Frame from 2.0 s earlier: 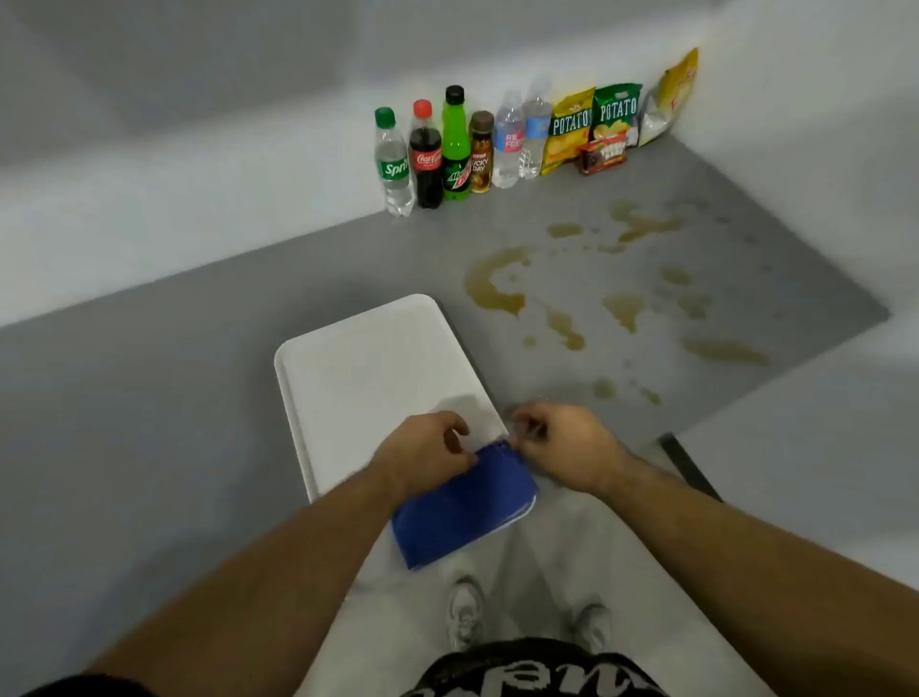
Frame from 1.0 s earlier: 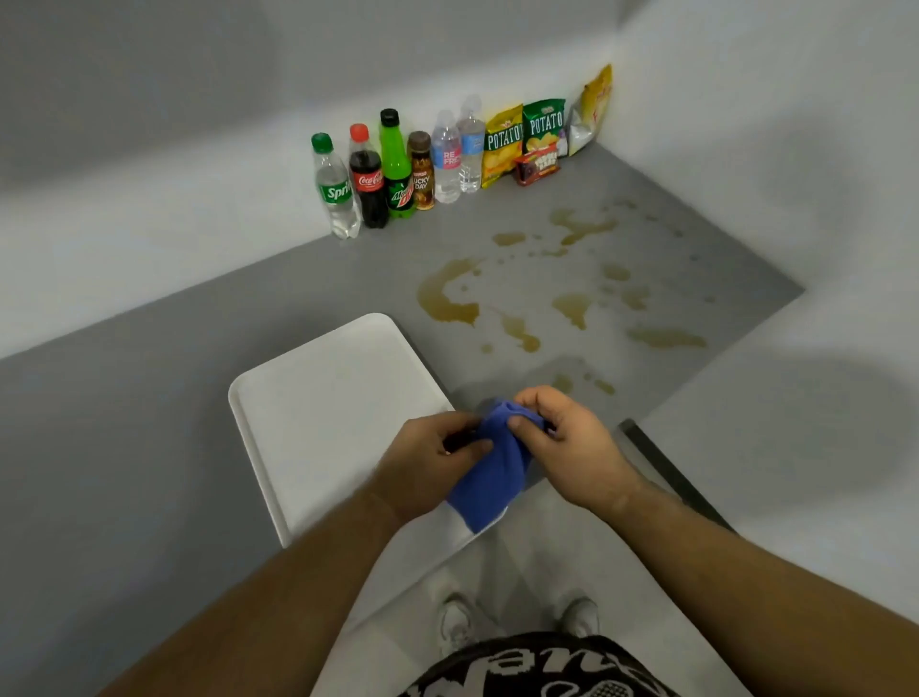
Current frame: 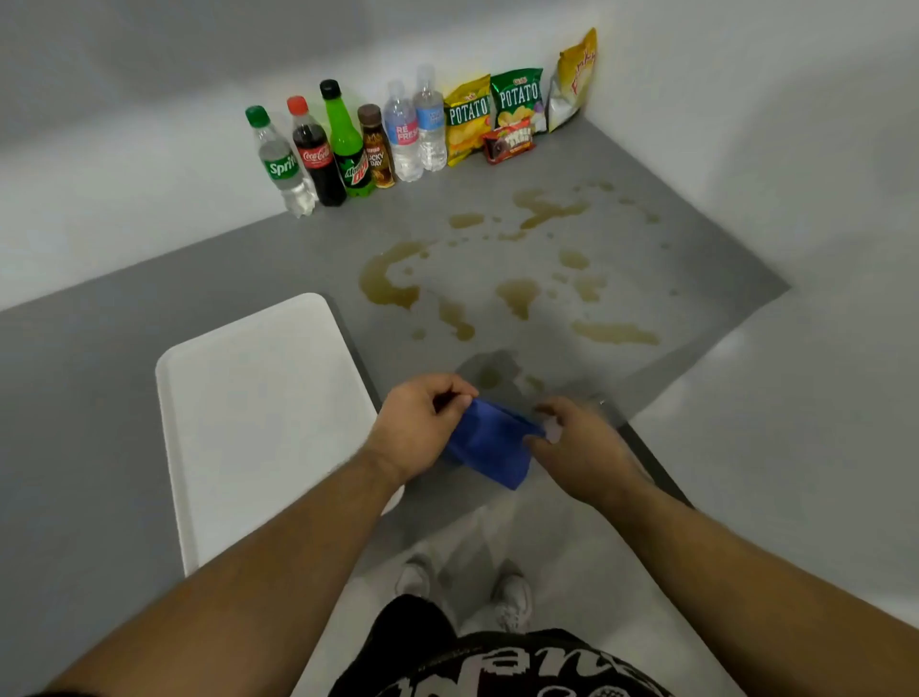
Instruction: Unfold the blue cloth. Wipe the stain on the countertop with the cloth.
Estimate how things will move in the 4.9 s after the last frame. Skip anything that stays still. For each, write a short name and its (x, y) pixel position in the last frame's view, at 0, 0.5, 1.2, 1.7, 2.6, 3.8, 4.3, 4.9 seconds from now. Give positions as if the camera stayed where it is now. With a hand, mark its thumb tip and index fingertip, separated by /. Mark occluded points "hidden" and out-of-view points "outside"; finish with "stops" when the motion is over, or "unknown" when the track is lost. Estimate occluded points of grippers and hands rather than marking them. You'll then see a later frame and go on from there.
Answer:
blue cloth: (491, 443) (489, 442) (471, 425) (468, 424) (461, 420) (484, 397) (456, 387) (443, 374)
left hand: (463, 397)/(478, 399) (456, 438)/(464, 429) (419, 402)/(420, 393) (372, 396)/(367, 378) (373, 397)/(368, 371) (379, 383)/(367, 361) (374, 371)/(362, 340) (368, 366)/(360, 341)
right hand: (527, 435)/(534, 407) (504, 402)/(490, 394) (515, 375)/(516, 377) (446, 442)/(443, 405) (425, 430)/(428, 386) (446, 403)/(449, 359) (416, 390)/(423, 350) (407, 377)/(411, 340)

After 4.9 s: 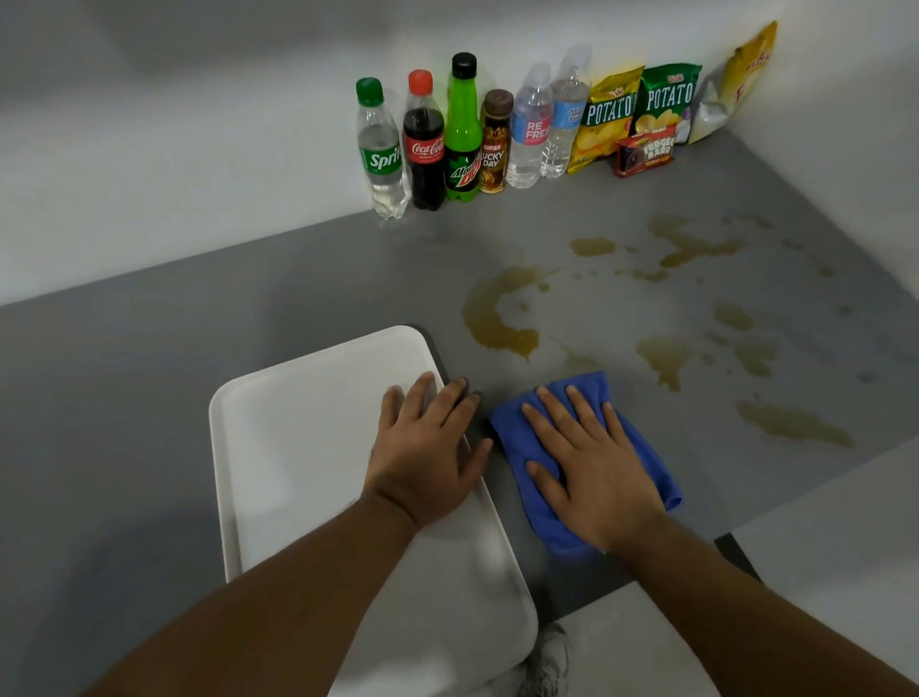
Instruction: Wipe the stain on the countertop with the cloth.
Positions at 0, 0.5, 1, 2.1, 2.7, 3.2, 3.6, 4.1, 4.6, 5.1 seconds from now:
blue cloth: (582, 461) (577, 418) (558, 424) (576, 402) (554, 380) (533, 382) (545, 394) (547, 366) (524, 329) (502, 318)
left hand: (484, 438)/(469, 397) (471, 411)/(453, 365) (471, 408)/(450, 371) (470, 407)/(454, 363) (443, 396)/(440, 348) (424, 347)/(423, 314) (426, 341)/(423, 309) (427, 344)/(422, 314) (429, 345)/(417, 305) (429, 353)/(411, 324)
right hand: (532, 458)/(533, 404) (527, 404)/(538, 356) (513, 414)/(516, 366) (530, 392)/(539, 345) (509, 374)/(513, 332) (483, 378)/(486, 338) (491, 391)/(501, 345) (499, 355)/(514, 314) (483, 314)/(492, 278) (461, 307)/(463, 270)

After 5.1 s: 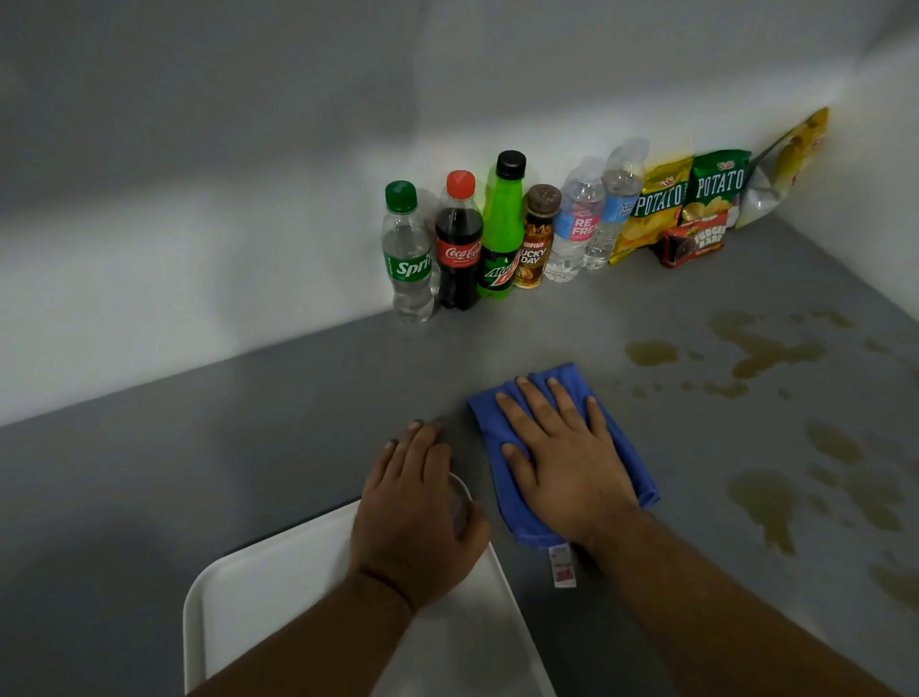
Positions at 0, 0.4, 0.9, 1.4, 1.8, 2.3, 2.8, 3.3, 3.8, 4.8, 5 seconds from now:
blue cloth: (560, 456) (550, 481) (538, 453) (544, 423) (559, 384) (536, 373) (574, 395) (634, 436) (654, 473) (696, 553) (695, 540)
left hand: (473, 509)/(445, 461) (442, 446)/(421, 401) (442, 450)/(425, 399) (440, 450)/(421, 406) (440, 453)/(423, 405) (441, 451)/(423, 404) (441, 454)/(422, 408) (448, 454)/(429, 400) (531, 512)/(515, 465) (498, 489)/(482, 440) (575, 505)/(555, 454)
right hand: (509, 442)/(506, 391) (494, 470)/(491, 411) (485, 441)/(485, 390) (499, 405)/(505, 362) (519, 360)/(531, 324) (498, 358)/(498, 321) (531, 379)/(536, 336) (589, 417)/(595, 368) (608, 456)/(605, 403) (653, 539)/(641, 478) (652, 522)/(646, 465)

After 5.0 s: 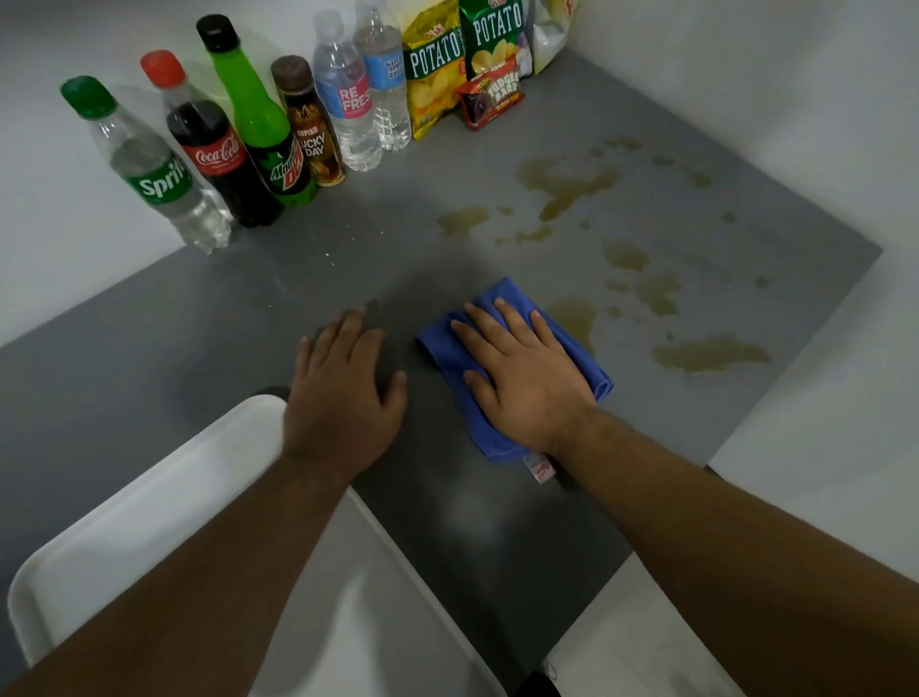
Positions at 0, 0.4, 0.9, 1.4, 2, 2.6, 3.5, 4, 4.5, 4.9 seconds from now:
blue cloth: (511, 371) (563, 378) (591, 405) (626, 409) (637, 409) (645, 401) (657, 376) (647, 352) (621, 323) (620, 327)
left hand: (396, 373)/(375, 336) (423, 362)/(405, 328) (426, 361)/(403, 327) (448, 369)/(423, 333) (520, 378)/(496, 342) (523, 377)/(499, 343) (516, 382)/(495, 344) (516, 382)/(497, 345) (517, 381)/(498, 343) (506, 372)/(488, 341)
right hand: (470, 367)/(463, 321) (516, 372)/(512, 323) (539, 404)/(532, 348) (577, 406)/(565, 354) (591, 405)/(581, 352) (596, 396)/(592, 343) (605, 378)/(596, 325) (598, 352)/(594, 301) (576, 327)/(565, 278) (586, 342)/(561, 297)

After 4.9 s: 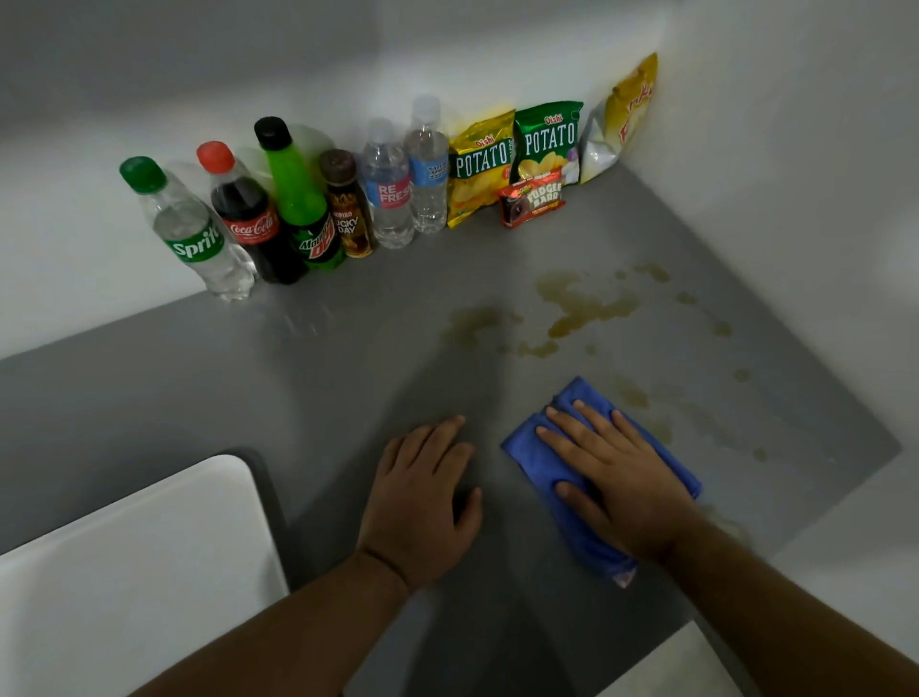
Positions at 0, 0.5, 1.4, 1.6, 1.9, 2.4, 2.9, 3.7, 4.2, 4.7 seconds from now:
blue cloth: (597, 474) (579, 461) (544, 398) (564, 412) (543, 388) (541, 363) (526, 343) (510, 321) (495, 304) (479, 309)
left hand: (472, 492)/(463, 453) (443, 412)/(430, 375) (434, 402)/(415, 365) (434, 403)/(414, 365) (435, 403)/(415, 364) (402, 375)/(380, 335) stops
right hand: (560, 479)/(547, 425) (535, 466)/(527, 411) (496, 394)/(504, 344) (523, 417)/(515, 368) (494, 385)/(502, 336) (487, 355)/(503, 309) (481, 326)/(492, 291) (472, 315)/(466, 283) (451, 301)/(450, 267) (441, 307)/(432, 276)

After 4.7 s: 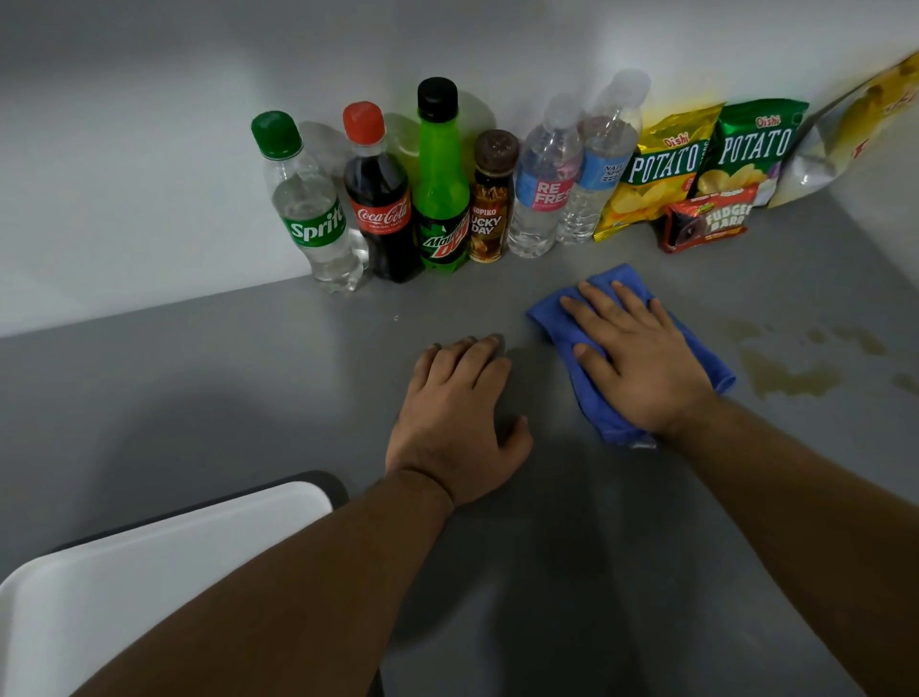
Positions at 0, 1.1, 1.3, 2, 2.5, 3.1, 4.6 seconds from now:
blue cloth: (629, 354) (658, 412) (654, 494) (743, 583) outside outside outside
left hand: (521, 419)/(502, 363) (514, 418)/(499, 364) (516, 420)/(500, 366) (521, 423)/(503, 369) (531, 445)/(527, 400) (708, 596)/(722, 542) (758, 608)/(723, 532)
right hand: (581, 343)/(570, 299) (606, 392)/(608, 341) (605, 493)/(586, 432) (689, 564)/(678, 491) outside/(749, 613) outside/(834, 634) outside

